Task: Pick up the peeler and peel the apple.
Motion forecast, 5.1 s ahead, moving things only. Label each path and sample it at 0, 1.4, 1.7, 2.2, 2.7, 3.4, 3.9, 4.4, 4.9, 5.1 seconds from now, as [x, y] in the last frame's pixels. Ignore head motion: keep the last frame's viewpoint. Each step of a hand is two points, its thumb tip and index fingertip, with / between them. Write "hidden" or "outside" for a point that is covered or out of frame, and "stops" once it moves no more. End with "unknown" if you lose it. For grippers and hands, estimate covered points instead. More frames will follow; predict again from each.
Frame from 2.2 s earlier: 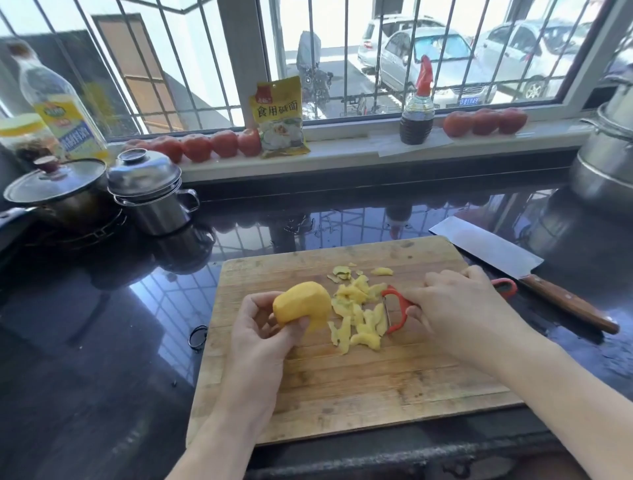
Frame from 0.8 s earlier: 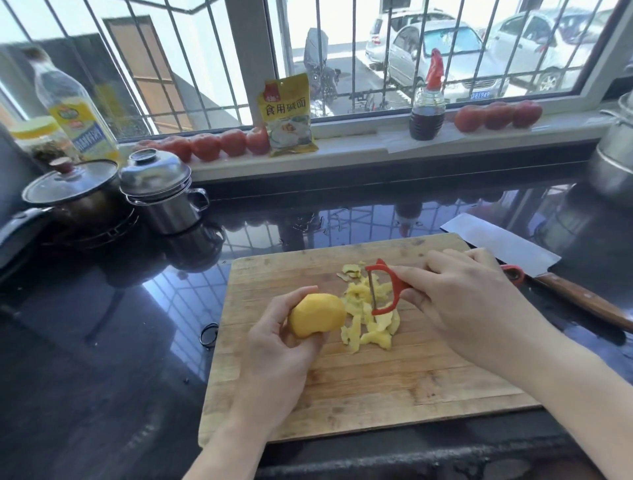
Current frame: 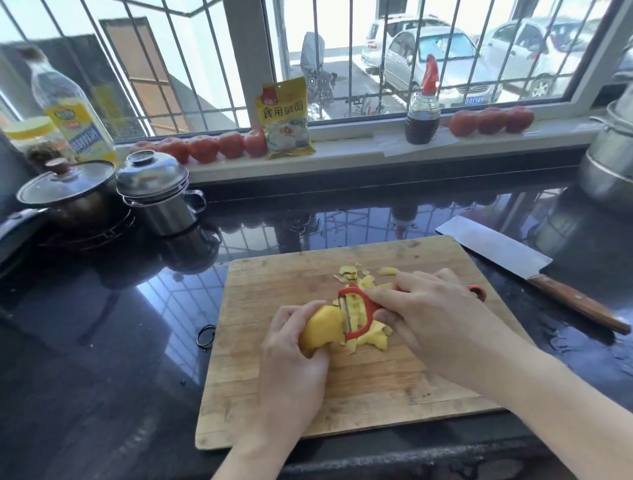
peeled yellow apple: [322, 327] [323, 316] [326, 320] [319, 319] [323, 320] [298, 297] [310, 310] [311, 318] [320, 314] [320, 317]
red peeler: [401, 305] [425, 288] [383, 287] [408, 279] [400, 288] [428, 329] [442, 282] [404, 282] [375, 298] [373, 301]
left hand: [327, 343]/[334, 302] [335, 324]/[321, 293] [342, 329]/[330, 298] [330, 327]/[321, 299] [321, 320]/[322, 297] [301, 302]/[290, 283] [320, 311]/[323, 295] [291, 296]/[316, 295] [303, 299]/[318, 282] [302, 299]/[323, 283]
right hand: [377, 310]/[362, 296] [399, 296]/[384, 278] [388, 300]/[350, 281] [392, 296]/[369, 274] [378, 302]/[364, 277] [387, 310]/[382, 303] [409, 285]/[406, 277] [379, 288]/[370, 277] [340, 308]/[340, 292] [341, 313]/[340, 299]

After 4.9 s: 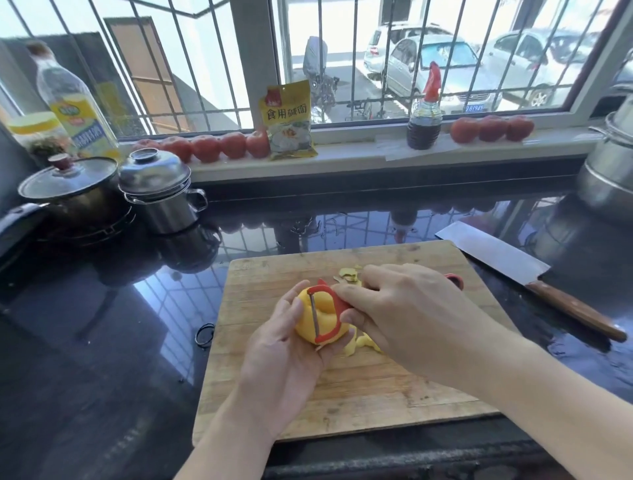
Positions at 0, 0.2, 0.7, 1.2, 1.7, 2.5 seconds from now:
red peeler: [376, 300] [374, 303] [371, 300] [382, 307] [435, 277] [369, 299]
left hand: [304, 300]/[319, 283] [303, 300]/[324, 285] [302, 291]/[331, 286] [306, 290]/[336, 293] [307, 285]/[336, 293] [311, 283]/[343, 304]
right hand: [342, 309]/[341, 294] [342, 314]/[341, 300] [337, 307]/[334, 294] [352, 315]/[353, 308] [398, 282]/[394, 271] [339, 311]/[342, 305]

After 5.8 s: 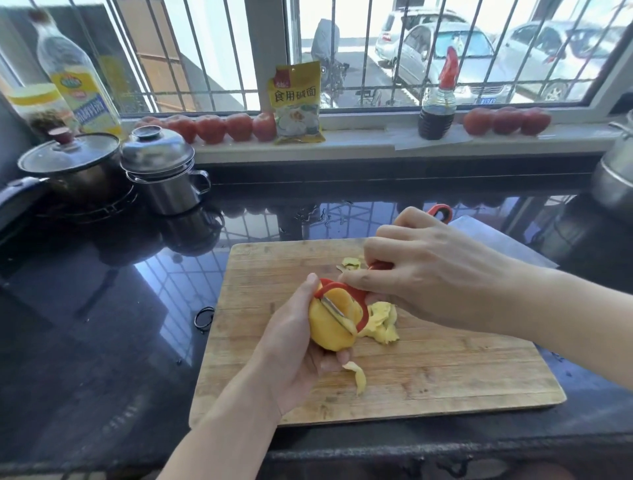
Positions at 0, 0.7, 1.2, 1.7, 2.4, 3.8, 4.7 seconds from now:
peeled yellow apple: [334, 320] [338, 316] [320, 300] [329, 307] [301, 296] [278, 317] [271, 312]
red peeler: [379, 267] [392, 273] [433, 249] [363, 290] [405, 268] [436, 271] [389, 206]
left hand: [321, 277]/[358, 306] [319, 276]/[359, 301] [301, 264]/[339, 284] [308, 271]/[353, 286] [271, 265]/[324, 279] [278, 303]/[283, 293] [265, 298]/[269, 294]
right hand: [365, 277]/[351, 274] [389, 277]/[360, 281] [403, 257]/[416, 250] [333, 304]/[345, 311] [385, 274]/[404, 288] [449, 286]/[424, 257] [392, 212]/[380, 213]

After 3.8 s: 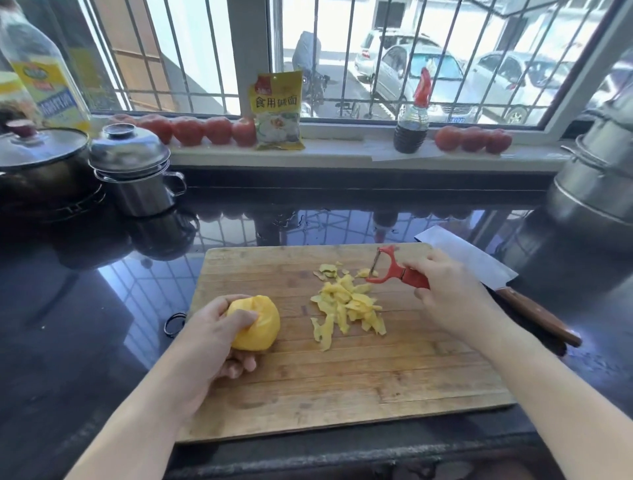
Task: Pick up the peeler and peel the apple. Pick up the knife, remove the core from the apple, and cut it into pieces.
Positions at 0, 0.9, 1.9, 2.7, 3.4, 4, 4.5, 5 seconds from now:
peeled yellow apple: [253, 323] [246, 317] [240, 303] [244, 304] [237, 308] [263, 320] [306, 326] [306, 326]
red peeler: [408, 275] [364, 216] [361, 233] stops
cleaver with wooden handle: [488, 271] [488, 271] [492, 261] [405, 327] [405, 319] [445, 340] [374, 283] [406, 276]
pile of yellow peels: [347, 304] [347, 304] [347, 304] [373, 328] [400, 330] [405, 323] [409, 317] [409, 317]
left hand: [253, 308]/[259, 298] [240, 303]/[244, 299] [231, 291]/[239, 287] [238, 290]/[242, 283] [231, 290]/[236, 287] [257, 304]/[266, 300] [272, 292]/[277, 279] [241, 250]/[262, 239]
right hand: [420, 291]/[397, 263] [368, 220]/[357, 221] [475, 283]/[475, 291] [410, 319]/[417, 331] [416, 308]/[408, 313] [431, 319]/[429, 335] [396, 286]/[384, 295] [447, 293]/[423, 273]

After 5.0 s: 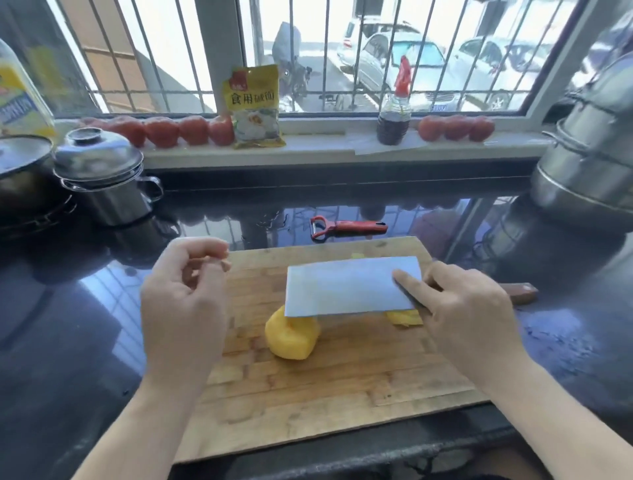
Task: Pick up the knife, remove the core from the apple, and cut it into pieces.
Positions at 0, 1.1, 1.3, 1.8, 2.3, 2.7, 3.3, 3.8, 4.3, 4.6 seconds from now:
peeled yellow apple: [293, 334] [287, 330] [287, 329] [286, 329] [286, 328] [288, 323] [300, 318] [300, 315] stops
cleaver with wooden handle: [381, 287] [320, 279] [316, 279] [309, 278] [311, 280] [347, 257] [335, 256] [321, 263] [318, 264] [315, 261]
left hand: [214, 262]/[234, 250] [307, 354]/[278, 307] [308, 351]/[275, 310] [309, 351]/[278, 315] [308, 349]/[280, 314] [280, 331]/[272, 289] [318, 335]/[273, 290] [324, 326]/[286, 301] [322, 325]/[283, 309] [322, 318]/[283, 315]
right hand: [432, 290]/[407, 271] [333, 272]/[325, 282] [328, 276]/[323, 289] [320, 278]/[331, 294] [322, 279]/[321, 292] [361, 257]/[349, 267] [347, 255]/[340, 266] [334, 265]/[335, 279] [332, 271]/[336, 287] [328, 280]/[328, 292]

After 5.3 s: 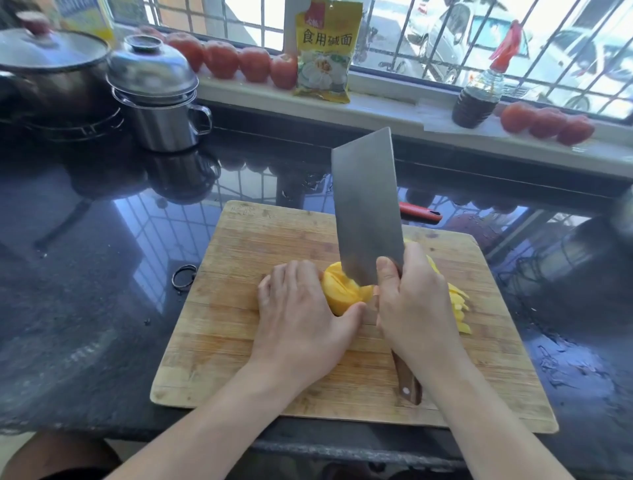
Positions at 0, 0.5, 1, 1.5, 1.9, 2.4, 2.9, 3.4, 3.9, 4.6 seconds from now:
cleaver with wooden handle: [373, 235] [360, 226] [360, 227] [372, 235] [374, 240] [385, 252] [391, 262] [393, 271] [395, 264] [392, 249]
left hand: [366, 299]/[326, 282] [359, 296]/[328, 272] [358, 297]/[328, 264] [350, 296]/[331, 251] [358, 302]/[331, 260] [358, 303]/[331, 263] [358, 300]/[330, 269] [354, 297]/[329, 270] [358, 299]/[327, 265] [363, 295]/[329, 270]
right hand: [385, 254]/[384, 268] [379, 242]/[374, 252] [377, 243]/[375, 256] [387, 242]/[377, 249] [384, 250]/[378, 265] [395, 258]/[392, 274] [403, 269]/[393, 276] [402, 279]/[390, 276] [403, 273]/[391, 268] [393, 263]/[390, 273]

